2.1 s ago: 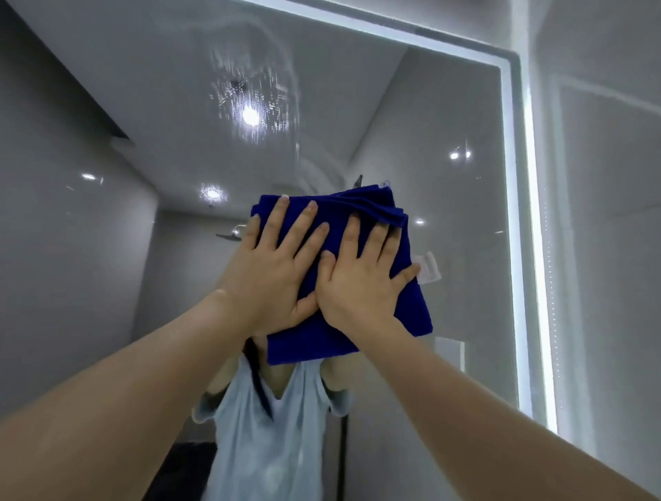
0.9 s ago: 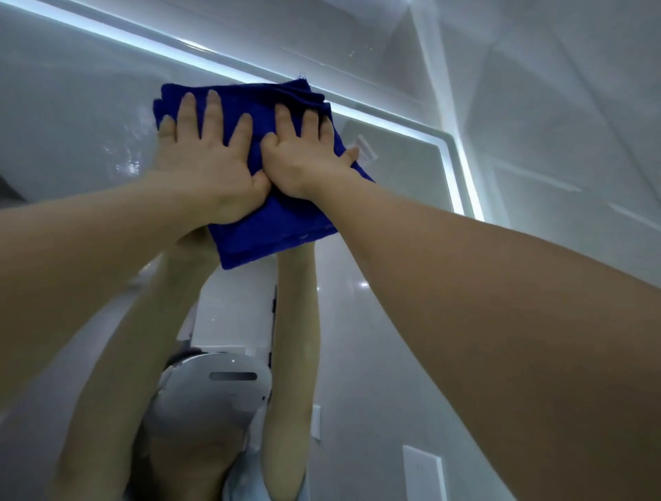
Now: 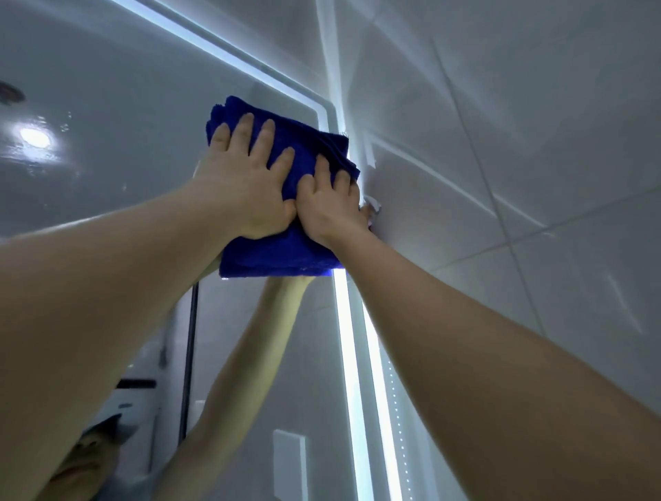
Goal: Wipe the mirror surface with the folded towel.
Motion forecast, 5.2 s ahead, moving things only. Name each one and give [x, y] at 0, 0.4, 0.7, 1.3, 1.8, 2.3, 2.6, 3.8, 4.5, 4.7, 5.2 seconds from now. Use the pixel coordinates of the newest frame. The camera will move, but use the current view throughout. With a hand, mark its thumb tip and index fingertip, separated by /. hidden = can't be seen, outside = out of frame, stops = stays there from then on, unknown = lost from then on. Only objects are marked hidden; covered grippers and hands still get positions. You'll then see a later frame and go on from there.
blue towel: [287, 191] [290, 222] [247, 251] outside outside outside outside hidden hidden hidden [213, 486]
left hand: [301, 188]/[293, 135] [299, 221]/[289, 161] [248, 246]/[248, 175] outside outside outside outside unknown
right hand: [311, 179]/[322, 154] [310, 218]/[328, 195] [272, 246]/[302, 221] outside outside outside/[367, 487] outside unknown

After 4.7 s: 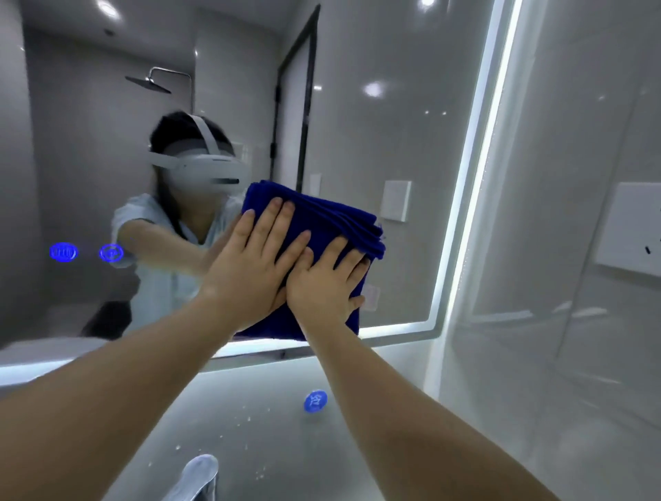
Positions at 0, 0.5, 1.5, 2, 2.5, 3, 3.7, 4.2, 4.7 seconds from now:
blue towel: [305, 263] [395, 146] outside outside outside outside outside outside outside
left hand: [298, 266]/[301, 220] [397, 151]/[406, 84] outside outside outside outside outside outside outside
right hand: [312, 248]/[345, 231] [399, 122]/[428, 102] outside outside outside outside unknown

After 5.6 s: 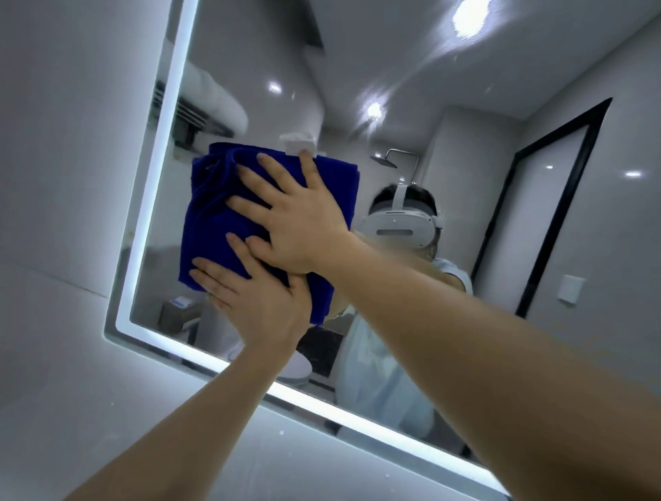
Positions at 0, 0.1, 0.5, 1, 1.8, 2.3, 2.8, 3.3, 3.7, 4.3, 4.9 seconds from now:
blue towel: [266, 227] [297, 211] [467, 165] outside outside outside outside outside outside outside hidden
left hand: [288, 262]/[225, 236] [316, 245]/[251, 222] [493, 207]/[409, 174] outside outside outside outside outside outside outside outside
right hand: [242, 232]/[226, 188] [268, 214]/[251, 169] [456, 166]/[424, 113] outside outside outside outside outside outside outside outside

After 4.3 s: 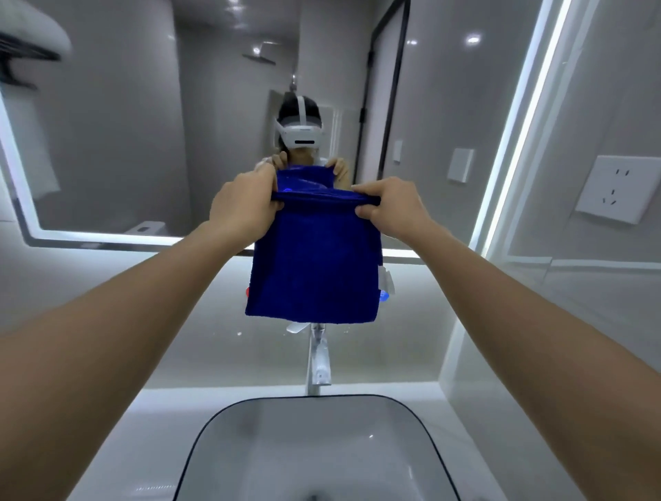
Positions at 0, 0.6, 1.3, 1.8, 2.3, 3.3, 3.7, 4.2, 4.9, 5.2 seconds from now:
blue towel: [317, 258] [198, 349] [183, 313] [218, 342] [216, 356] [142, 412] [123, 424] [104, 445] [96, 458] [90, 432]
left hand: [278, 192]/[272, 182] [160, 225]/[153, 220] [135, 280]/[133, 260] [201, 367]/[203, 375] [171, 342]/[185, 349] [110, 360]/[141, 336] [76, 367]/[99, 341] [70, 373]/[88, 352] [57, 378]/[91, 352] [40, 382]/[72, 358]
right hand: [357, 207]/[350, 185] [254, 240]/[248, 243] [199, 210]/[188, 205] [247, 232]/[227, 231] [295, 285]/[278, 277] [183, 396]/[179, 392] [156, 402]/[159, 393] [131, 432]/[131, 419] [120, 409]/[122, 463] [133, 413]/[138, 414]

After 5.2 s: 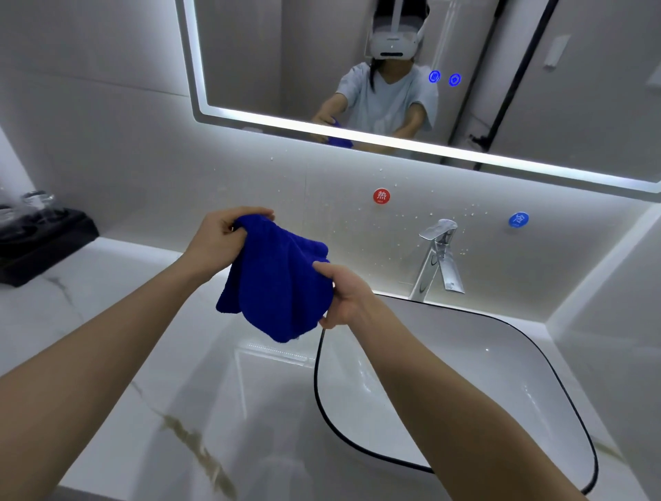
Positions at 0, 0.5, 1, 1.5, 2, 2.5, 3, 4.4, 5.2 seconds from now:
blue towel: [279, 279] [292, 286] [315, 272] [320, 269] [315, 263] [305, 275] [320, 273] [348, 166] outside
left hand: [244, 230]/[273, 213] [237, 245]/[235, 245] [265, 228]/[267, 215] [287, 231]/[296, 202] [287, 227]/[308, 202] [285, 232]/[307, 208] [293, 237]/[305, 208] [310, 193]/[303, 103] [273, 54]/outside
right hand: [307, 273]/[306, 276] [328, 256]/[326, 253] [346, 241]/[355, 231] [354, 252]/[371, 230] [355, 271]/[362, 238] [340, 269]/[345, 270] [362, 254]/[380, 231] [374, 194]/[383, 125] [317, 45]/outside

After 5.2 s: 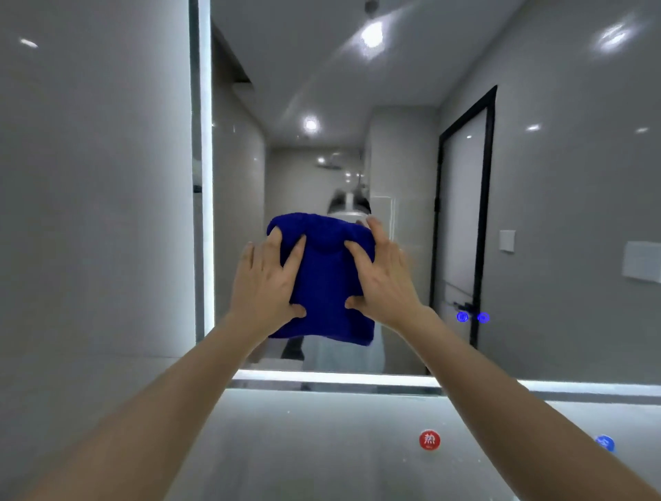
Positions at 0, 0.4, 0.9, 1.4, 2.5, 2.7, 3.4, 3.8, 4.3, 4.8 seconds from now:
blue towel: [323, 277] [316, 270] [318, 268] [315, 259] [286, 146] [299, 111] [297, 202] [264, 302] [321, 362] [417, 344]
left hand: [301, 330]/[297, 245] [302, 287]/[297, 220] [304, 278]/[303, 219] [311, 281]/[299, 224] [297, 158]/[245, 116] [311, 121]/[272, 78] [294, 214]/[280, 172] [265, 309]/[239, 287] [325, 376]/[299, 346] [415, 352]/[406, 313]
right hand: [347, 314]/[347, 245] [344, 282]/[340, 231] [344, 280]/[347, 242] [302, 247]/[322, 220] [270, 137]/[265, 99] [287, 98]/[278, 63] [287, 188]/[293, 153] [252, 299]/[251, 271] [316, 363]/[310, 336] [415, 336]/[420, 309]

